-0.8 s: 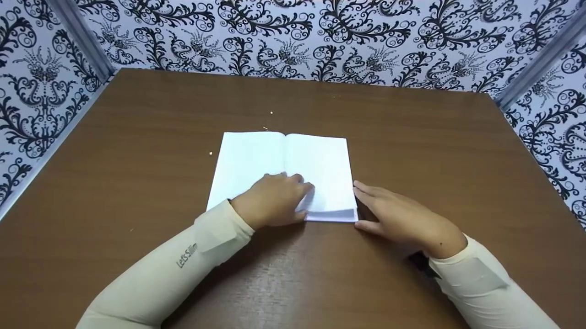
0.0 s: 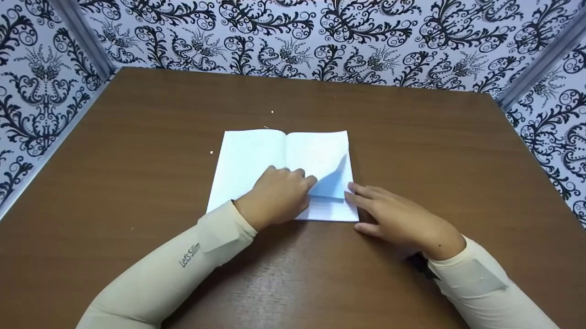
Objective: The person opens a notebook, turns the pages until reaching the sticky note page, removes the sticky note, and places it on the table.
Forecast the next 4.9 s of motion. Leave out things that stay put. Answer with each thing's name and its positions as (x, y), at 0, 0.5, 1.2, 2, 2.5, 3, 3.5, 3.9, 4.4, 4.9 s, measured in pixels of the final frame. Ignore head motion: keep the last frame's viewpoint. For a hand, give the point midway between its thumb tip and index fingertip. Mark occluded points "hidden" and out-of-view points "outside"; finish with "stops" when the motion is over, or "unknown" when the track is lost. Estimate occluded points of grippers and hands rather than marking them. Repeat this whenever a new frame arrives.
left hand: (307, 191) (316, 164) (271, 155) (234, 170) (224, 182) (225, 188) (247, 183) (288, 174) (298, 186) (299, 192)
right hand: (352, 213) (352, 213) (352, 214) (352, 213) (352, 213) (352, 213) (353, 213) (352, 213) (357, 207) (338, 191)

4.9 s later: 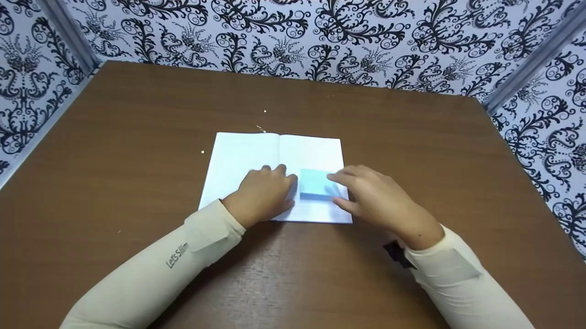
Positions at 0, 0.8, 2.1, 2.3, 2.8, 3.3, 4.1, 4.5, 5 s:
blue sticky note: (319, 184) (313, 183) (321, 164) (321, 161) (325, 156) (331, 142) (363, 156) (362, 171) (365, 180)
right hand: (332, 192) (310, 191) (330, 170) (332, 167) (335, 158) (341, 151) (370, 160) (369, 175) (368, 190)

